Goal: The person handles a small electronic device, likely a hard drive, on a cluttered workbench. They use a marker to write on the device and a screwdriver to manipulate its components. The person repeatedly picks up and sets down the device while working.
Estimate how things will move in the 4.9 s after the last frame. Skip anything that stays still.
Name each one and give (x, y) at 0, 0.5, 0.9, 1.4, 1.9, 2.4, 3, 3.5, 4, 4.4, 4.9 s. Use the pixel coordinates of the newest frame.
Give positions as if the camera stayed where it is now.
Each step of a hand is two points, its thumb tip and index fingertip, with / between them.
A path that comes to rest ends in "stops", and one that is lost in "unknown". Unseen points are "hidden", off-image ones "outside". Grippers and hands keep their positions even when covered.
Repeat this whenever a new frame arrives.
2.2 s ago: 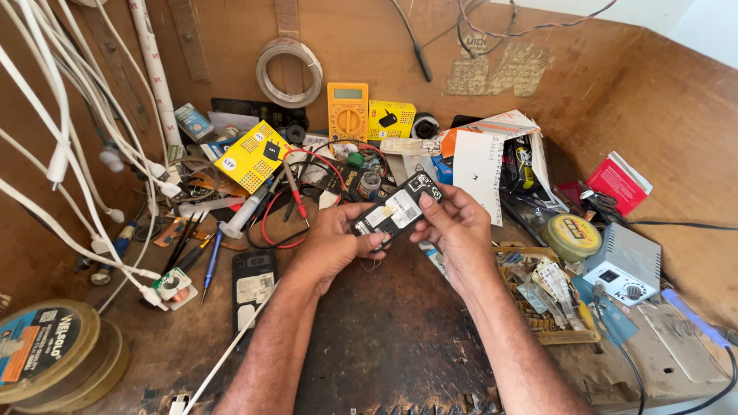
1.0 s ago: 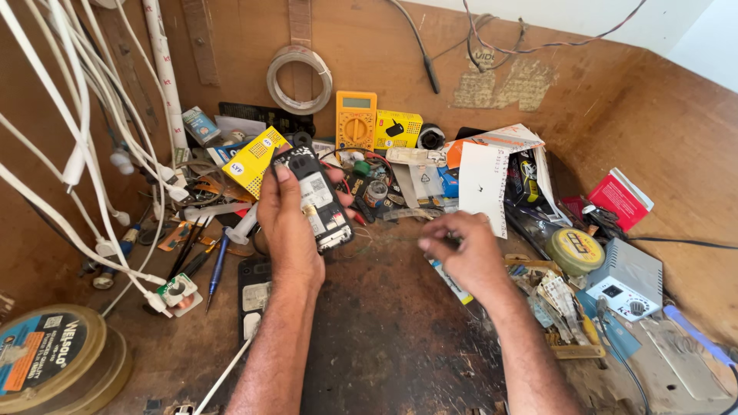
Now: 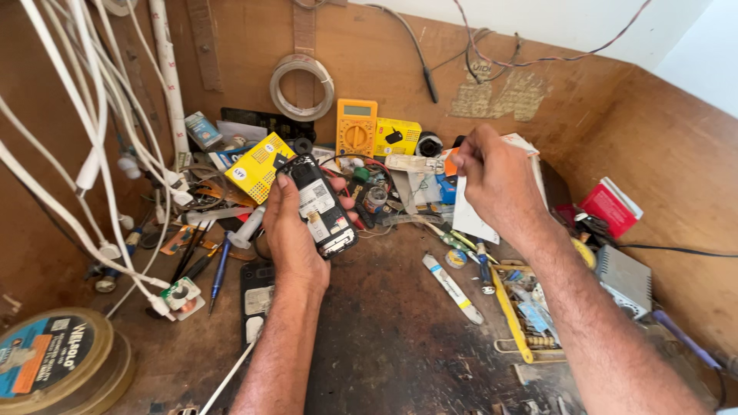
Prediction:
black phone with exposed back: (318, 207) (258, 98) (359, 190) (369, 263) (369, 265) (371, 268) (369, 265) (374, 269) (375, 270) (375, 273) (378, 275)
left hand: (280, 175)/(317, 173) (212, 59)/(206, 13) (358, 156)/(372, 156) (380, 234)/(384, 219) (383, 236)/(382, 225) (385, 238)/(385, 229) (384, 234)/(384, 227) (390, 239)/(388, 231) (391, 241)/(392, 235) (391, 244)/(393, 236) (393, 246)/(395, 247)
right hand: (467, 155)/(469, 153) (370, 149)/(367, 156) (369, 256)/(366, 245) (443, 285)/(455, 282) (431, 252)/(440, 253) (420, 250)/(434, 254) (408, 249)/(411, 242) (416, 246)/(417, 240) (423, 251)/(422, 244) (414, 263)/(419, 261) (432, 239)/(435, 241)

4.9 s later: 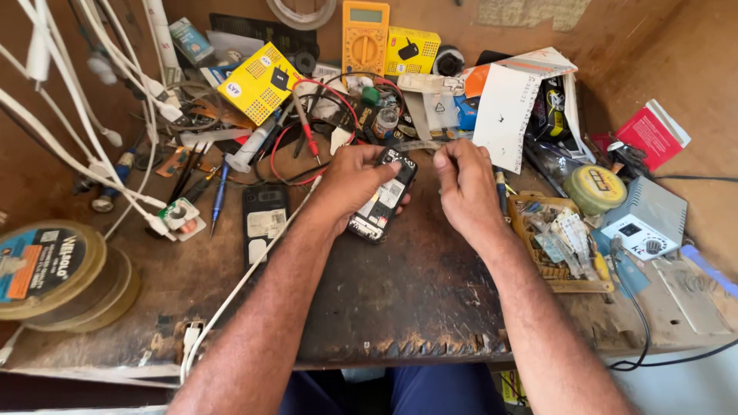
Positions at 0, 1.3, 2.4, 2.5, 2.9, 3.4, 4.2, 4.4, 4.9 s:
small yellow-green screwdriver with black cap: hidden hidden hidden hidden hidden hidden hidden (479, 126) (448, 113)
left hand: (398, 164)/(401, 167) (414, 177)/(420, 157) (411, 182)/(415, 167) (411, 182)/(415, 166) (411, 182)/(415, 167) (407, 180)/(413, 171) (408, 180)/(413, 168) (408, 179)/(412, 169) (401, 173)/(403, 157)
right hand: (442, 156)/(445, 160) (421, 146)/(414, 151) (416, 156)/(409, 152) (418, 155)/(411, 152) (411, 154)/(410, 154) (465, 130)/(462, 127) (474, 168)/(478, 159) (483, 138)/(490, 130) (448, 112)/(484, 76)

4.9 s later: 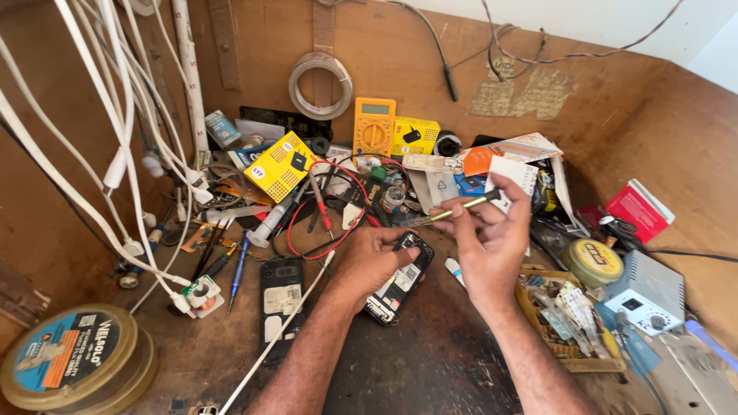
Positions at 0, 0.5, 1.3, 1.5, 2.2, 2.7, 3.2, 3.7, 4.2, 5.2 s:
small yellow-green screwdriver with black cap: (459, 209) (458, 214) (451, 205) (452, 206) (453, 210) (450, 212) (449, 214) (444, 217) (451, 214) (431, 211)
right hand: (458, 205)/(488, 176) (460, 214)/(487, 188) (452, 205)/(478, 179) (453, 205)/(480, 180) (452, 208)/(478, 183) (450, 210)/(477, 185) (450, 212)/(476, 187) (443, 214)/(467, 189) (441, 205)/(463, 191) (430, 210)/(433, 189)

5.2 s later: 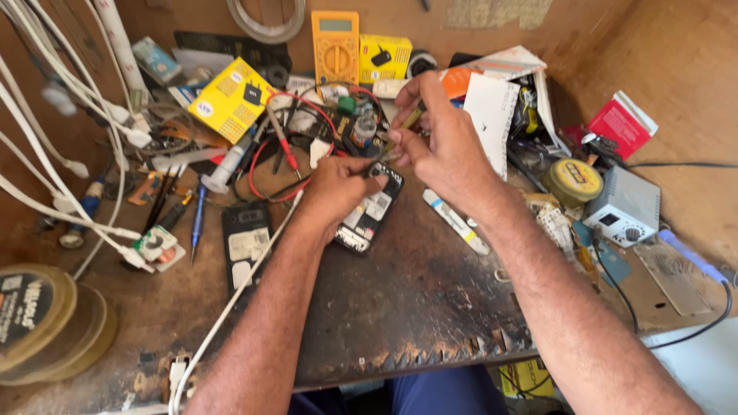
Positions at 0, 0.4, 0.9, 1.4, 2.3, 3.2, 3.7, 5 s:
right hand: (398, 130)/(400, 105) (396, 132)/(403, 103) (385, 129)/(408, 108) (393, 136)/(402, 109) (393, 135)/(399, 104) (377, 125)/(402, 102) (392, 136)/(392, 108) (383, 132)/(398, 112)

